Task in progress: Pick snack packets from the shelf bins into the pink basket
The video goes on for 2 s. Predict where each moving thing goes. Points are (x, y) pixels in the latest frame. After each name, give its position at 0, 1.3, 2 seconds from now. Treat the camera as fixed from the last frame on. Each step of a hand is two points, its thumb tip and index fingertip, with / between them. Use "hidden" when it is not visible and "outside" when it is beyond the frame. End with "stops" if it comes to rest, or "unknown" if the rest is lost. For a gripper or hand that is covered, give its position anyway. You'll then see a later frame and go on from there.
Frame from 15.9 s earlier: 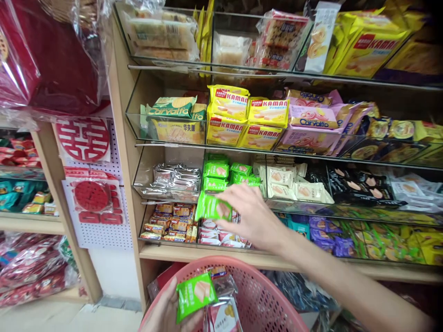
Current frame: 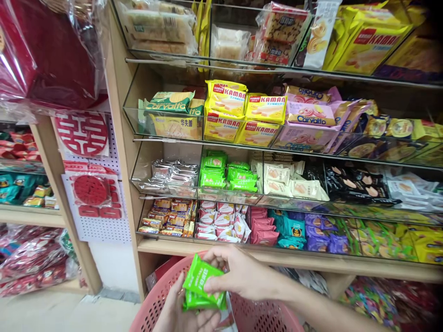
small stack of green snack packets: (204, 285) (184, 279) (175, 282)
left hand: (195, 278)/(206, 278) (181, 278)/(194, 273) (183, 281)/(184, 266)
right hand: (205, 294)/(199, 273) (190, 297)/(183, 255) (174, 308)/(181, 261)

